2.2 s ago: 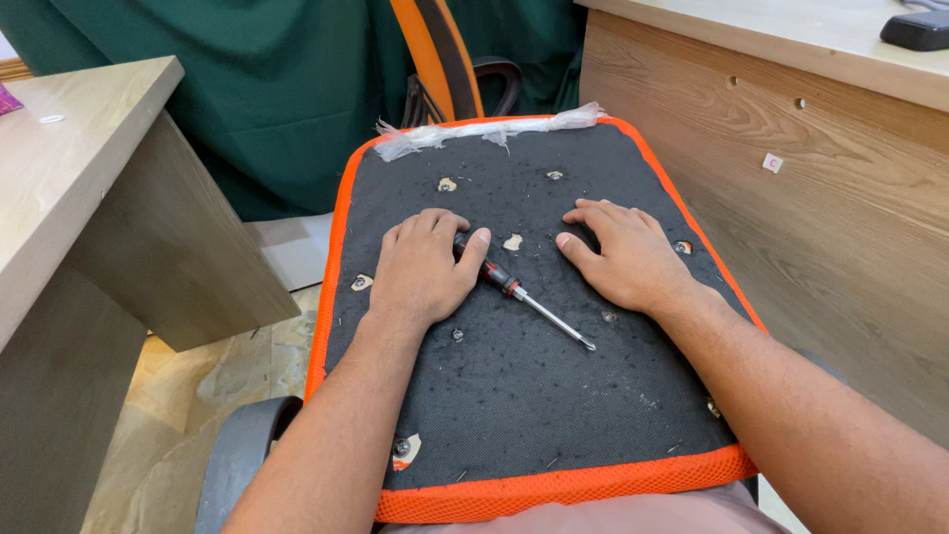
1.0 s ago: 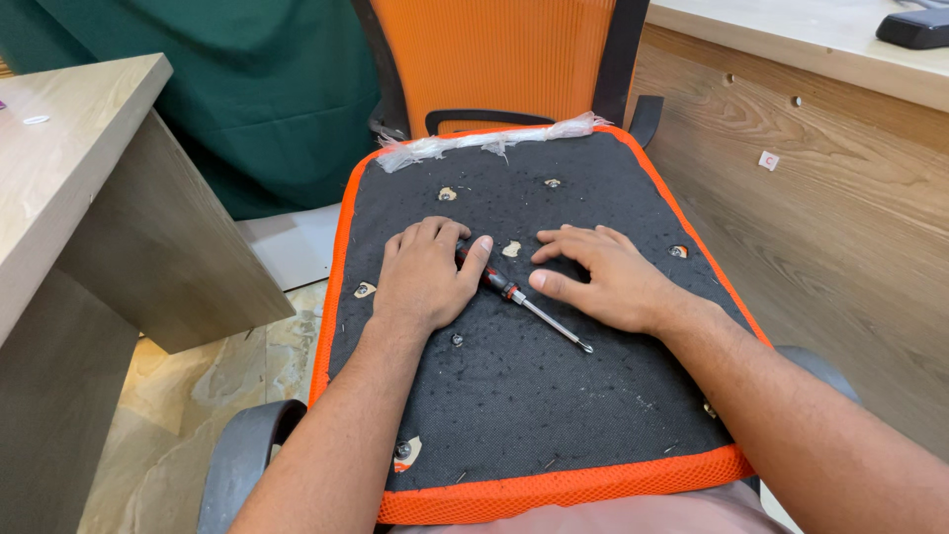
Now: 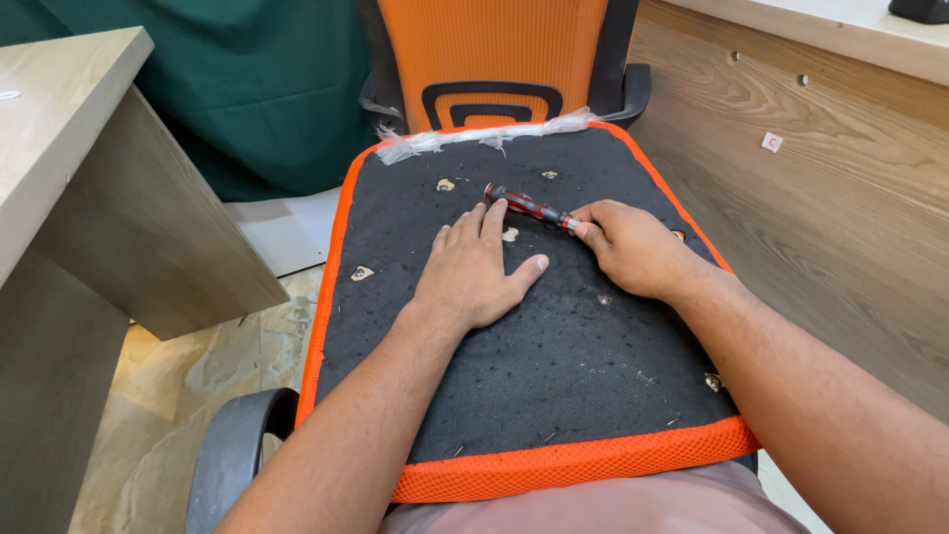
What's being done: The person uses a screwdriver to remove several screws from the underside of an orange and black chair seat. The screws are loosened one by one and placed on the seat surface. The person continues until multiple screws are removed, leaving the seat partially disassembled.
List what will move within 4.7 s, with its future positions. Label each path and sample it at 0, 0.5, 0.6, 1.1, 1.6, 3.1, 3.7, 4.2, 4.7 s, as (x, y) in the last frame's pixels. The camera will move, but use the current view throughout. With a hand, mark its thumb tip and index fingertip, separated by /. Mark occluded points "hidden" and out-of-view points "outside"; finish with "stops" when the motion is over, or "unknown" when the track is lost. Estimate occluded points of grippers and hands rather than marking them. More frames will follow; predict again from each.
red and black screwdriver: (560, 220) (590, 178) (611, 171) (650, 172) (624, 174) (596, 188) (602, 184) (606, 182) (619, 178)
left hand: (541, 261)/(493, 200) (565, 272)/(528, 230) (602, 298)/(568, 236) (666, 358)/(638, 264) (584, 281)/(584, 244) (596, 297)/(575, 288) (602, 295)/(582, 290) (609, 290)/(596, 276) (605, 296)/(583, 290)
right hand: (574, 226)/(572, 225) (602, 195)/(588, 204) (612, 192)/(599, 204) (647, 206)/(636, 204) (638, 165)/(612, 186) (616, 182)/(589, 175) (609, 184)/(587, 183) (615, 181)/(597, 182) (628, 168)/(600, 155)

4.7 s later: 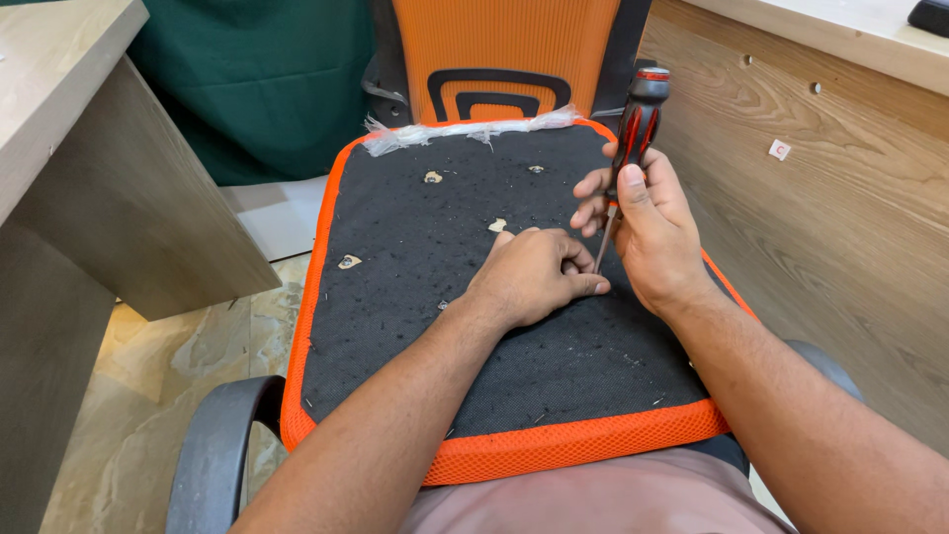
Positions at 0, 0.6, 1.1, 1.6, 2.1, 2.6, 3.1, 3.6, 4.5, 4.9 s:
left hand: (604, 294)/(582, 287) (605, 278)/(605, 260) (606, 289)/(592, 277) (608, 288)/(607, 273) (607, 286)/(603, 276) (601, 284)/(596, 274) (600, 283)/(589, 275) (598, 286)/(587, 275) stops
right hand: (635, 166)/(606, 152) (634, 162)/(595, 163) (689, 108)/(617, 183) (712, 73)/(643, 173) (669, 64)/(641, 165) (706, 68)/(640, 156) (732, 85)/(632, 151) (723, 99)/(614, 155) (713, 84)/(622, 138) (729, 103)/(636, 150)

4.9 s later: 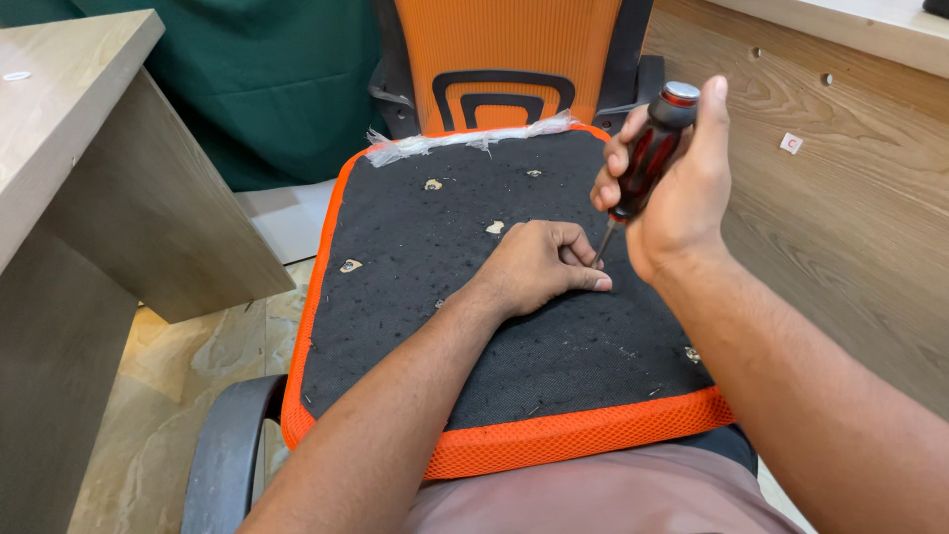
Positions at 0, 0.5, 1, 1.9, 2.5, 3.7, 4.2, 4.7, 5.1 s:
red and black screwdriver: (635, 185) (635, 178) (622, 177) (607, 180) (589, 190) (637, 175) (657, 168) (666, 158) (669, 157)
left hand: (603, 287)/(589, 275) (602, 286)/(591, 274) (607, 286)/(590, 273) (607, 289)/(595, 269) (610, 290)/(584, 274) (590, 295)/(579, 273) (583, 292)/(579, 287) stops
right hand: (736, 94)/(641, 146) (734, 98)/(629, 163) (678, 140)/(603, 161) (612, 199)/(586, 195) (588, 242)/(587, 234) (610, 229)/(593, 227) (626, 218)/(607, 218) (631, 214)/(617, 209) (633, 213)/(618, 209)

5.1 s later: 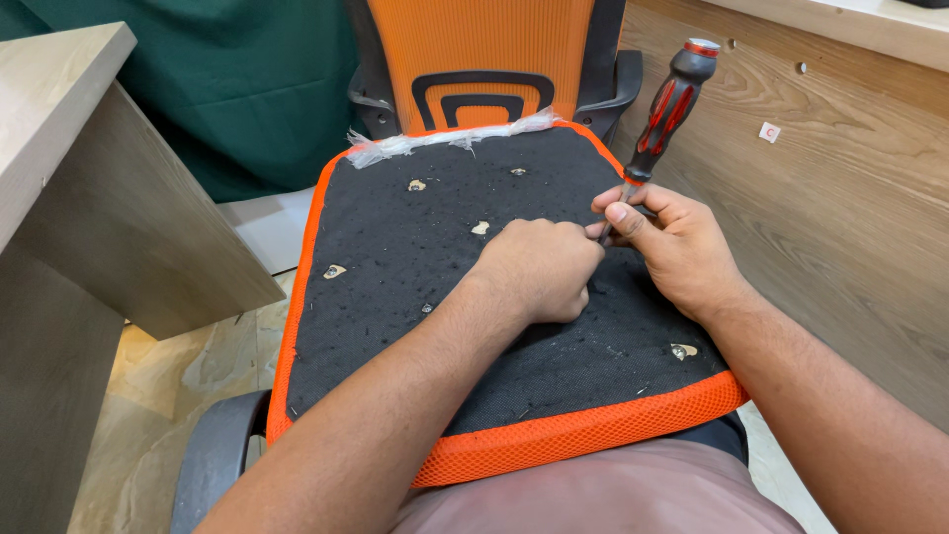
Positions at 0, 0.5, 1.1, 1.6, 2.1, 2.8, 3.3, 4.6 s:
red and black screwdriver: (647, 153) (659, 151) (662, 148) (667, 150) (659, 151) (660, 150) (661, 150) (623, 169)
black screw: hidden hidden hidden hidden hidden hidden (524, 253) (526, 220)
left hand: (569, 288)/(573, 274) (573, 292)/(574, 287) (581, 280)/(582, 274) (598, 282)/(569, 263) (585, 274)/(564, 289) (586, 269)/(556, 280) (515, 271)/(510, 248) (490, 293)/(471, 248)
right hand: (614, 209)/(600, 206) (625, 204)/(610, 201) (629, 201)/(614, 199) (633, 200)/(617, 195) (630, 200)/(613, 197) (628, 200)/(615, 197) (629, 200)/(614, 200) (611, 223)/(593, 225)

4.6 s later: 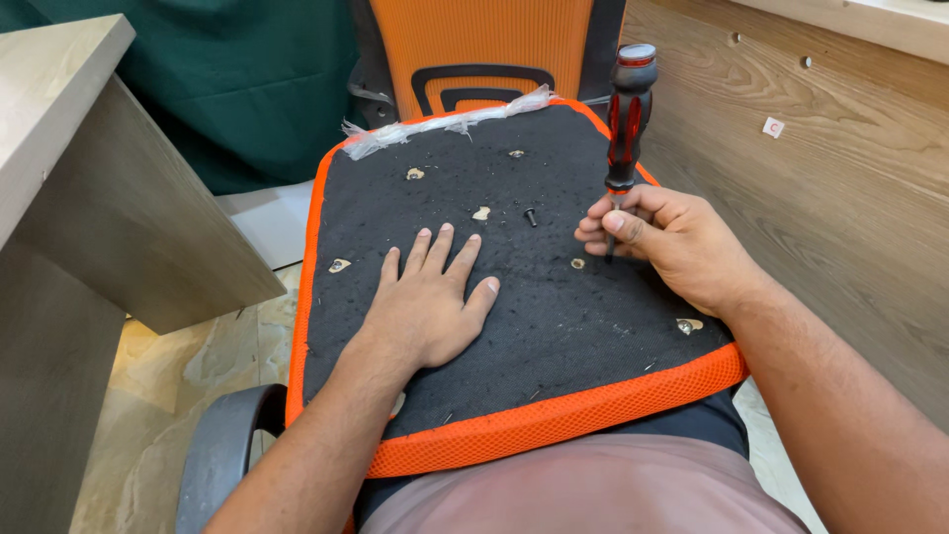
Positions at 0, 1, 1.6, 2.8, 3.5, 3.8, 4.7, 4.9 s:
red and black screwdriver: (623, 160) (663, 170) (720, 153) (674, 198) (680, 182) (661, 187) (673, 173) (687, 175)
orange and black chair seat: (495, 258) (488, 260) (477, 253) (482, 257) (478, 251) stops
left hand: (489, 286)/(470, 241) (621, 322)/(632, 296) (588, 285)/(595, 275) (670, 329)/(638, 308) (673, 314)/(635, 291) (657, 294)/(637, 275) (663, 296)/(635, 291) (669, 297)/(646, 286)
right hand: (611, 215)/(592, 217) (645, 221)/(637, 220) (678, 206)/(674, 202) (661, 266)/(646, 261) (662, 239)/(648, 236) (657, 241)/(642, 241) (687, 132)/(656, 163) (726, 113)/(670, 158)

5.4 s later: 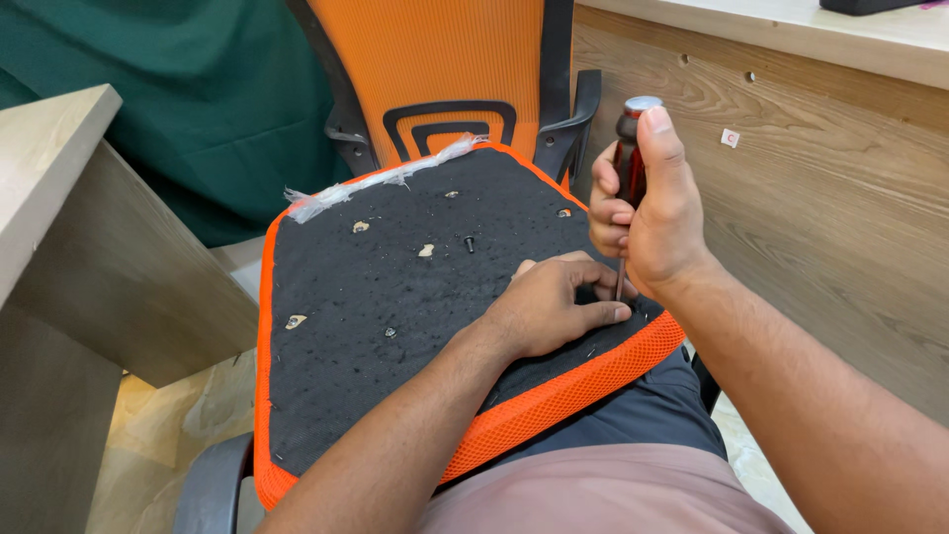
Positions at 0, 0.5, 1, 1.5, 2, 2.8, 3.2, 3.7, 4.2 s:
red and black screwdriver: (629, 208) (643, 208) (641, 208) (648, 212) (651, 209) (650, 205) (663, 209) (672, 213) (657, 208)
left hand: (628, 316)/(621, 296) (628, 311)/(626, 297) (633, 315)/(617, 304) (631, 308)/(631, 298) (638, 311)/(639, 289) (636, 303)/(623, 291) (639, 304)/(641, 291) (649, 308)/(648, 298) (646, 300)/(643, 287)
right hand: (665, 108)/(618, 187) (644, 97)/(636, 163) (655, 96)/(639, 147) (664, 95)/(640, 153) (658, 110)/(661, 174) (712, 96)/(660, 146) (726, 79)/(660, 176) (748, 85)/(660, 176) (692, 141)/(635, 172)

